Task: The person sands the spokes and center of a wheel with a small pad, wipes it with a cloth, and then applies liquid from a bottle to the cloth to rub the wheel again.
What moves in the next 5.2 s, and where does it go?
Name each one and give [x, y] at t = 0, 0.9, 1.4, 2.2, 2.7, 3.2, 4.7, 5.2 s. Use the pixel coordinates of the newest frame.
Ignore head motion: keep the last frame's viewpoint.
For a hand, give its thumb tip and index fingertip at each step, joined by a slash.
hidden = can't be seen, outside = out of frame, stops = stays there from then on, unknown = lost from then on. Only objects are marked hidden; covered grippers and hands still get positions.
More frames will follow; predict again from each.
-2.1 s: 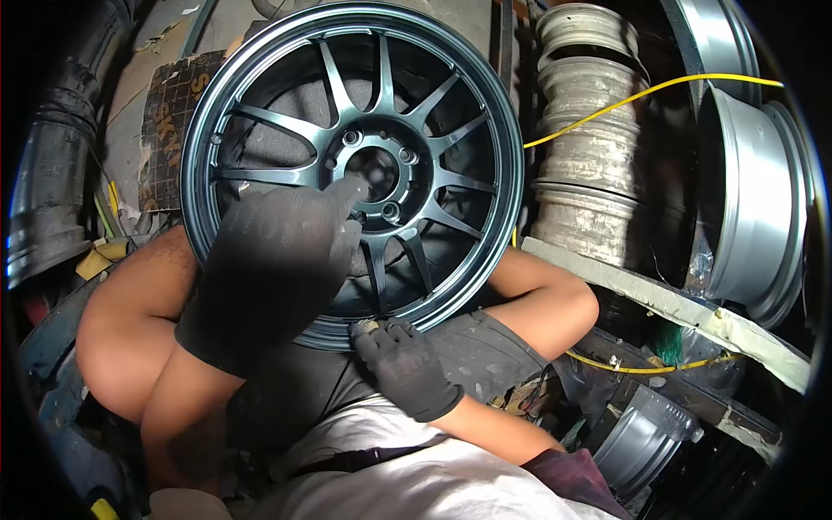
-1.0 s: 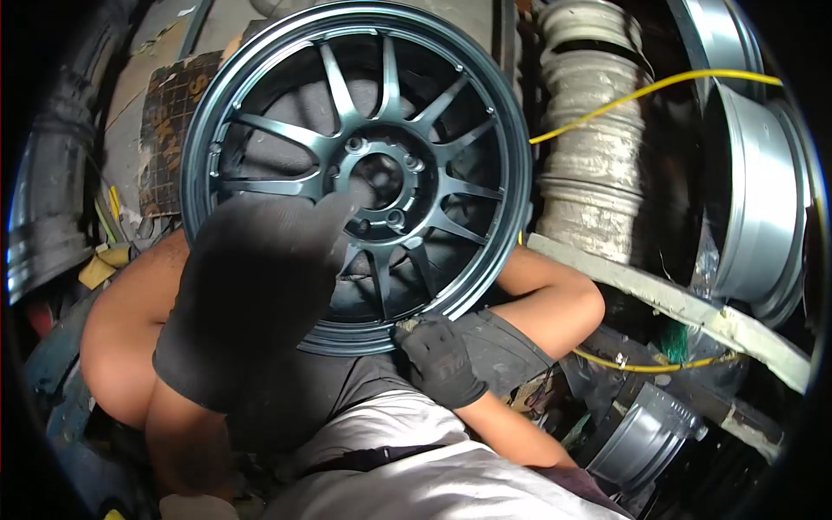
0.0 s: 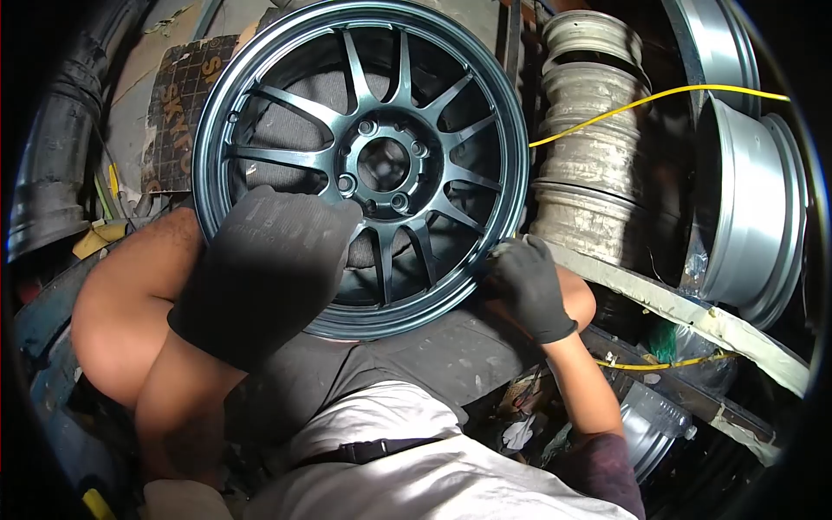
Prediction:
dark teal alloy wheel: [374, 166] [374, 166] [374, 166] [374, 166] [374, 166] [374, 166] [374, 166] [348, 166]
small grey sanding pad: [491, 257] hidden hidden hidden [442, 269] hidden [511, 168] [477, 200]
left hand: [286, 259]/[295, 229] [318, 236]/[328, 210] [311, 242]/[323, 211] [360, 219]/[375, 184] [398, 261]/[391, 243] [350, 231]/[355, 197] [252, 136]/[233, 138] [279, 107]/[283, 121]
right hand: [502, 276]/[494, 263] [446, 307]/[438, 298] [490, 272]/[479, 264] [335, 331]/[325, 306] [440, 274]/[442, 264] [402, 339]/[390, 320] [528, 162]/[516, 152] [486, 188]/[483, 192]

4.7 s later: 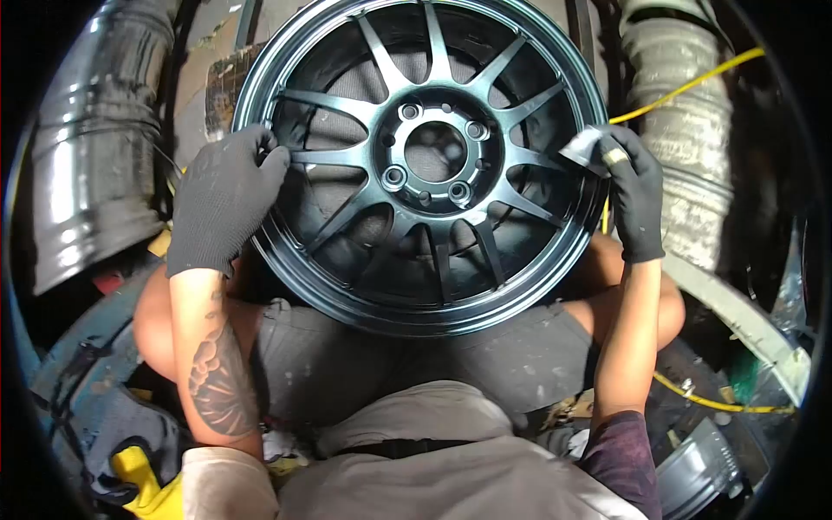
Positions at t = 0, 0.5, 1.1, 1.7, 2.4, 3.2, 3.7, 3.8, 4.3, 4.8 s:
dark teal alloy wheel: [429, 153] [412, 153] [433, 153] stops
small grey sanding pad: [585, 149] [545, 190] [556, 175] [399, 207] [418, 218] hidden hidden hidden hidden hidden
small grey sanding pad: hidden hidden hidden [427, 225] [379, 243] hidden hidden hidden hidden hidden
left hand: [272, 147]/[259, 150] [298, 112]/[314, 121] [361, 90]/[370, 111] [389, 133]/[446, 148] [378, 137]/[461, 141] [251, 224]/[255, 197] [279, 274]/[264, 209] [286, 271]/[274, 212] [282, 263]/[271, 223] [230, 239]/[230, 208]
right hand: [604, 141]/[590, 129] [555, 176]/[554, 179] [568, 166]/[555, 163] [474, 227]/[486, 126] [427, 256]/[425, 159] [414, 347]/[402, 320] [413, 358]/[389, 323] [398, 358]/[376, 319] [395, 354]/[374, 325] [395, 344]/[380, 319]

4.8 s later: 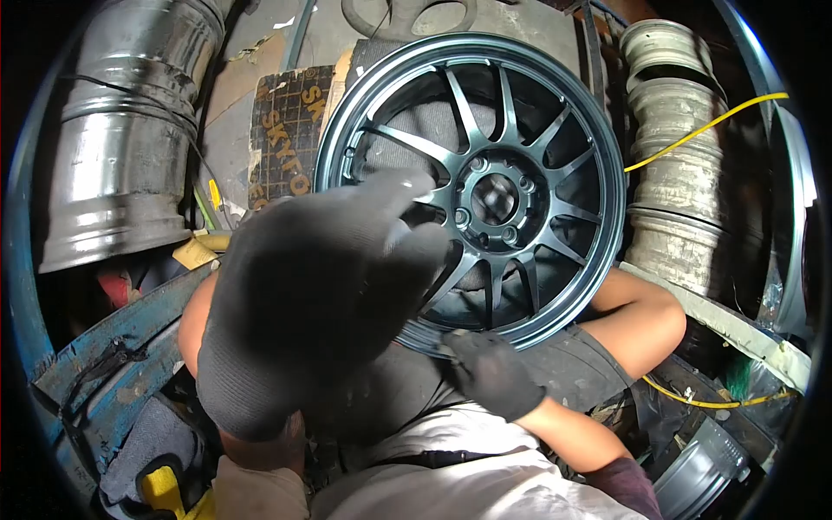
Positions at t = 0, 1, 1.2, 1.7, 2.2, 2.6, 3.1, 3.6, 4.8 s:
small grey sanding pad: hidden hidden hidden hidden [475, 321] [438, 307] [397, 292] hidden [594, 254]
small grey sanding pad: hidden [283, 171] [270, 182] [345, 187] [345, 176] [332, 184] hidden hidden hidden
left hand: [397, 246]/[404, 219] [310, 152]/[349, 116] [262, 180]/[289, 142] [374, 187]/[387, 161] [364, 178]/[378, 159] [350, 199]/[390, 158] [255, 184]/[255, 140] [242, 185]/[240, 143] [355, 142]/[308, 100]
right hand: [453, 362]/[442, 339] [385, 332]/[370, 305] [436, 359]/[421, 335] [384, 325]/[367, 298] [483, 332]/[479, 318] [464, 351]/[453, 331] [403, 342]/[392, 313] [382, 315]/[374, 298] [599, 245]/[593, 241]

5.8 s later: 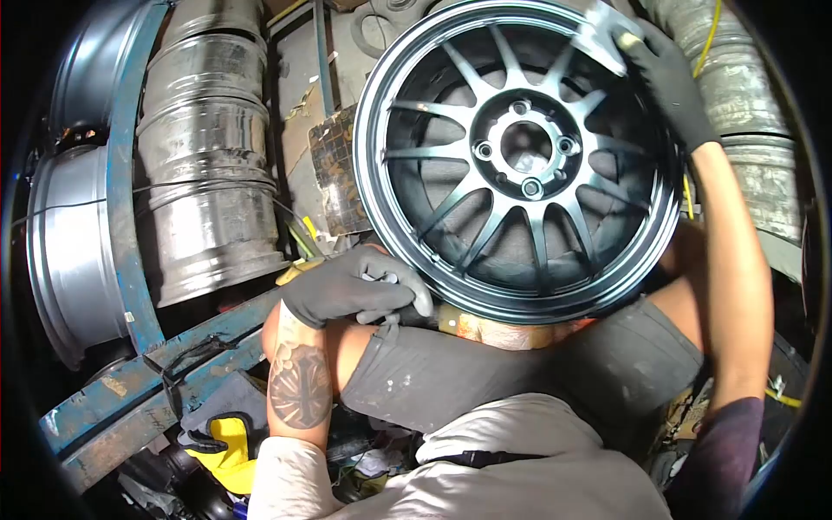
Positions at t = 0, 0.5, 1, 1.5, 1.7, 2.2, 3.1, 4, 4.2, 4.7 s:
small grey sanding pad: [605, 38] [665, 179] [667, 118] [600, 282] [581, 312] [592, 306] [609, 296] [445, 293] [470, 304] [534, 331]
small grey sanding pad: hidden hidden hidden [345, 199] [354, 228] [332, 232] [323, 235] [318, 233] hidden hidden
left hand: [410, 299]/[422, 309] [380, 152]/[383, 163] [367, 199]/[355, 182] [361, 193]/[360, 163] [368, 225]/[373, 188] [340, 230]/[345, 189] [337, 231]/[349, 197] [333, 237]/[336, 205] [334, 246]/[337, 209] [348, 234]/[348, 198]
right hand: [625, 50]/[616, 40] [671, 164]/[660, 169] [673, 114]/[672, 108] [615, 307]/[616, 291] [602, 333]/[593, 312] [568, 332]/[564, 304] [624, 308]/[614, 286] [451, 310]/[446, 288] [507, 337]/[504, 310] [551, 347]/[532, 313]

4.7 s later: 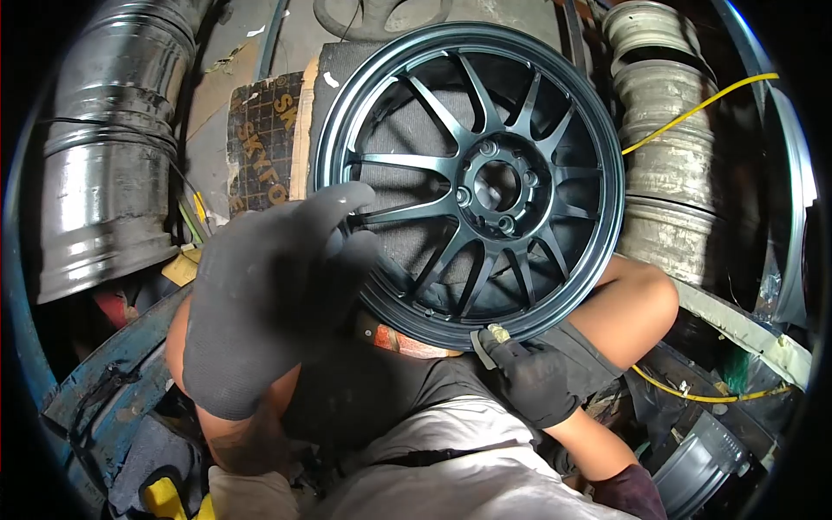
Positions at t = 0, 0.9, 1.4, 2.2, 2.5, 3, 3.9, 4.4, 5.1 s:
small grey sanding pad: [482, 348] hidden hidden [437, 274] [444, 265] [549, 288] hidden hidden hidden
small grey sanding pad: hidden [181, 210] [199, 210] hidden hidden hidden [318, 260] [323, 274] hidden
left hand: [351, 245]/[359, 196] [211, 198]/[219, 165] [233, 198]/[237, 165] [303, 172]/[297, 157] [295, 162]/[285, 159] [340, 115]/[337, 140] [332, 266]/[336, 232] [348, 279]/[349, 240] [358, 228]/[360, 205]
right hand: [497, 362]/[483, 332] [447, 357]/[435, 327] [414, 354]/[406, 324] [442, 283]/[436, 273] [456, 277]/[444, 259] [557, 286]/[543, 278] [454, 362]/[436, 336] [449, 360]/[431, 326] [477, 363]/[468, 355]

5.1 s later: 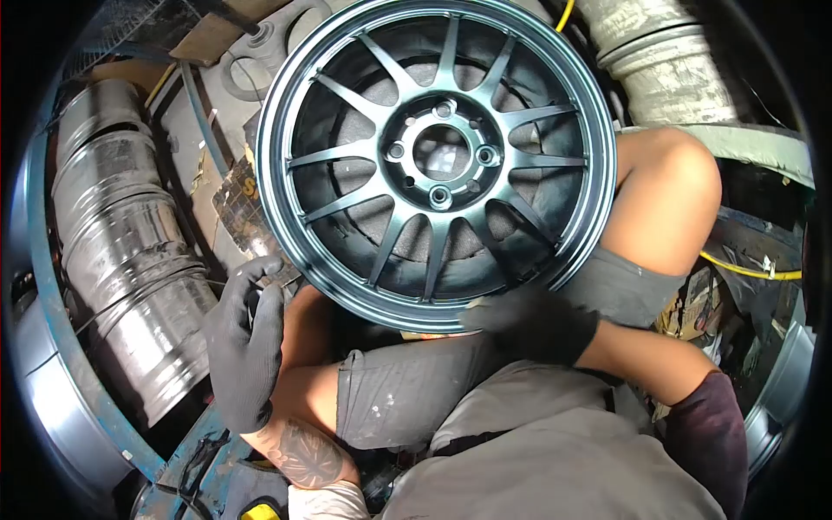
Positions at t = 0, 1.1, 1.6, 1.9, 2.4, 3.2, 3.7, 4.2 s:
small grey sanding pad: hidden hidden [286, 226] [296, 240] hidden hidden [302, 255] [532, 191]
small grey sanding pad: hidden hidden [206, 317] hidden hidden [219, 297] [233, 297] hidden
left hand: [267, 290]/[270, 268] [205, 297]/[210, 279] [213, 302]/[216, 283] [208, 302]/[211, 281] [225, 287]/[232, 272] [223, 282]/[229, 273] [240, 290]/[238, 273] [336, 298]/[334, 288]
right hand: [490, 333]/[480, 327] [320, 278]/[299, 255] [303, 238]/[282, 215] [311, 259]/[295, 232] [525, 319]/[500, 305] [343, 300]/[326, 287] [313, 263]/[299, 241] [564, 189]/[536, 179]

